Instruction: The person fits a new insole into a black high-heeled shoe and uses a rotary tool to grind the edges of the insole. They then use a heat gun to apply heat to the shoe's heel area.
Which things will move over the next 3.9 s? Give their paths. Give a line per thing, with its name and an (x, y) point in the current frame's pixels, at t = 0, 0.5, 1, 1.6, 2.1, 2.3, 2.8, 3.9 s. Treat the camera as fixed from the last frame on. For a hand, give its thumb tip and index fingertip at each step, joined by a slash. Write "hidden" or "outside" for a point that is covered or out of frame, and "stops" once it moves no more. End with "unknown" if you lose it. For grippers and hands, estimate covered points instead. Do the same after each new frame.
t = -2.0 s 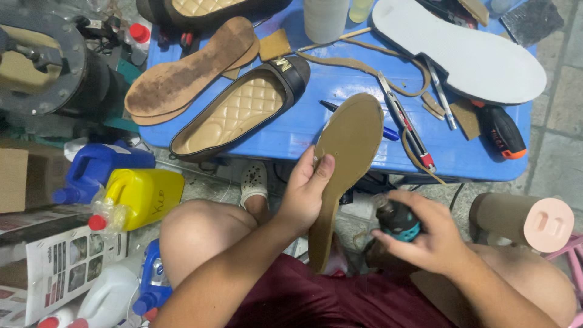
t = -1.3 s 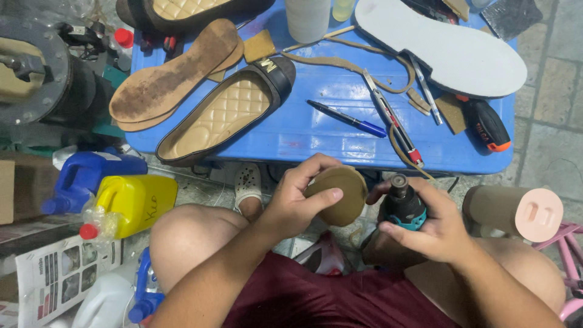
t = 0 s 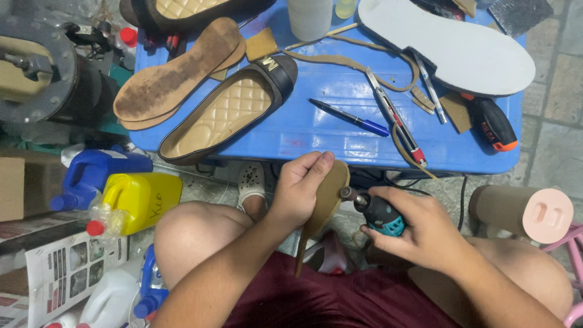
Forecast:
black and teal rotary tool: (382, 214) (380, 211) (369, 221) (365, 221) (358, 231) (362, 226) (361, 228) (372, 230)
left hand: (327, 157)/(337, 173) (325, 154)/(335, 170) (322, 151)/(333, 168) (320, 149)/(334, 163) (320, 149)/(334, 161) (319, 149)/(333, 158) (316, 147)/(332, 158) (325, 151)/(339, 163)
right hand: (368, 232)/(368, 191) (367, 231)/(368, 190) (360, 239)/(359, 203) (356, 239)/(355, 205) (353, 247)/(350, 215) (356, 242)/(353, 208) (356, 243)/(353, 210) (360, 245)/(358, 211)

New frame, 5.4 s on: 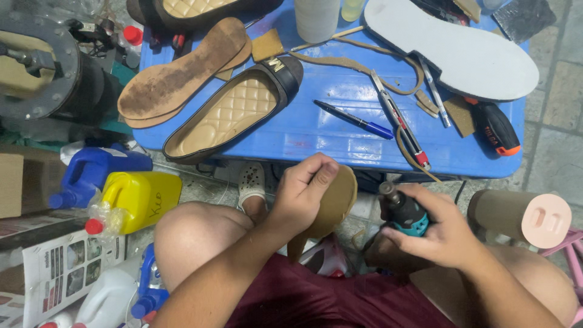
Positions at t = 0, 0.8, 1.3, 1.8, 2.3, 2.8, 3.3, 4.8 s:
tan insole: (332, 204) (343, 190) (310, 226) (322, 226) (318, 225) (315, 224) (315, 224) (322, 209)
black and teal rotary tool: (405, 214) (398, 221) (399, 203) (384, 205) (380, 214) (370, 231) (372, 220) (384, 225)
left hand: (334, 166)/(339, 173) (345, 199)/(351, 171) (325, 157)/(332, 173) (343, 162)/(345, 183) (339, 157)/(340, 178) (333, 154)/(335, 175) (334, 152)/(336, 175) (309, 137)/(317, 158)
right hand: (388, 234)/(391, 193) (392, 230)/(384, 196) (377, 222)/(380, 189) (367, 223)/(375, 186) (366, 231)/(371, 193) (362, 246)/(359, 211) (362, 237)/(360, 202) (351, 256)/(362, 212)

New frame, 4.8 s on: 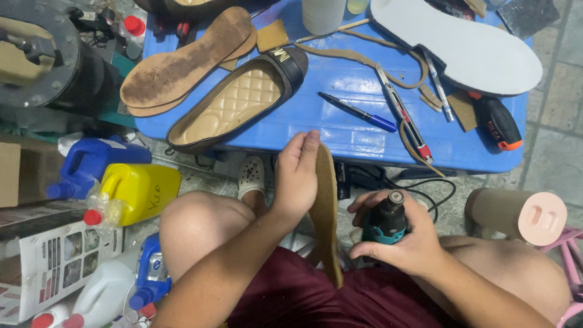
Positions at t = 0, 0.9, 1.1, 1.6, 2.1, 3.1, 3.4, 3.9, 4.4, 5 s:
tan insole: (325, 205) (346, 169) (345, 169) (342, 169) stops
black and teal rotary tool: (387, 221) (400, 191) (399, 192) (391, 200) (377, 214) (392, 202) (385, 207) (391, 204) (382, 208) (375, 216)
left hand: (314, 134)/(321, 155) (336, 154)/(348, 142) (335, 153)/(347, 142) (333, 152)/(343, 141) (328, 150)/(338, 141) (337, 155)/(342, 142) (335, 154)/(341, 140) (334, 149)/(338, 136) (335, 152)/(338, 139) (335, 151)/(336, 141)
right hand: (354, 252)/(366, 208) (376, 205)/(389, 174) (378, 206)/(389, 173) (376, 214)/(386, 179) (368, 229)/(371, 193) (379, 216)/(387, 180) (374, 222)/(379, 185) (377, 217)/(384, 183) (373, 225)/(376, 187) (368, 231)/(369, 198)

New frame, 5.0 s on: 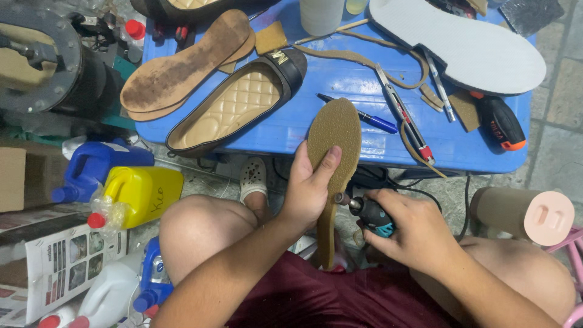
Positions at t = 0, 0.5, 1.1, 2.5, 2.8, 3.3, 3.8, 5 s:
black and teal rotary tool: (374, 216) (381, 209) (379, 211) (369, 223) (379, 215) (378, 212) (378, 210) (387, 220)
left hand: (334, 150)/(334, 140) (334, 151)/(335, 140) (334, 151)/(335, 139) (332, 148)/(332, 136) (333, 149)/(334, 138) (335, 148)/(335, 139) (335, 151)/(335, 141) (329, 148)/(325, 132)
right hand: (368, 231)/(368, 197) (372, 225)/(375, 186) (371, 227)/(374, 189) (365, 240)/(364, 205) (370, 232)/(371, 197) (369, 228)/(371, 192) (370, 228)/(374, 191) (372, 236)/(374, 203)

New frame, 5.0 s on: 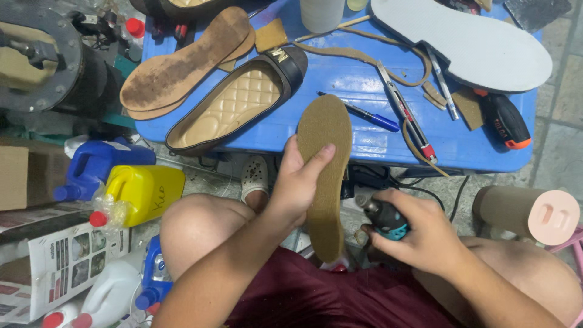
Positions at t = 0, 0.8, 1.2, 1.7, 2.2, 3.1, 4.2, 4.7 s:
tan insole: (326, 169) (334, 150) (334, 150) (333, 148) (331, 145) (327, 135) stops
black and teal rotary tool: (387, 219) (378, 195) (372, 204) (368, 216) (367, 224) (373, 206) (364, 214) (365, 209)
left hand: (328, 147)/(325, 130) (322, 150)/(340, 154) (323, 148)/(342, 154) (323, 146)/(339, 152) (322, 146)/(338, 148) (315, 150)/(328, 146) (318, 147)/(332, 152) (319, 148)/(332, 153)
right hand: (372, 235)/(375, 202) (360, 210)/(372, 178) (361, 221)/(366, 183) (361, 232)/(360, 194) (362, 240)/(360, 203) (363, 222)/(364, 186) (360, 230)/(357, 194) (357, 224)/(357, 190)

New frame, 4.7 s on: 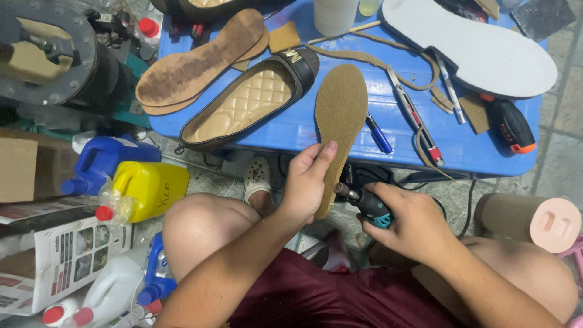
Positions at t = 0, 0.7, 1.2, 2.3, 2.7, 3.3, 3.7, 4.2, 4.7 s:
black and teal rotary tool: (373, 208) (378, 204) (373, 205) (371, 214) (374, 207) (366, 222) (370, 219) stops
right hand: (365, 222)/(366, 188) (368, 221)/(370, 186) (365, 221)/(366, 185) (366, 229)/(364, 193) (367, 224)/(367, 190) (363, 238)/(361, 201) (365, 234)/(363, 196) (366, 236)/(363, 201) (369, 236)/(367, 198)

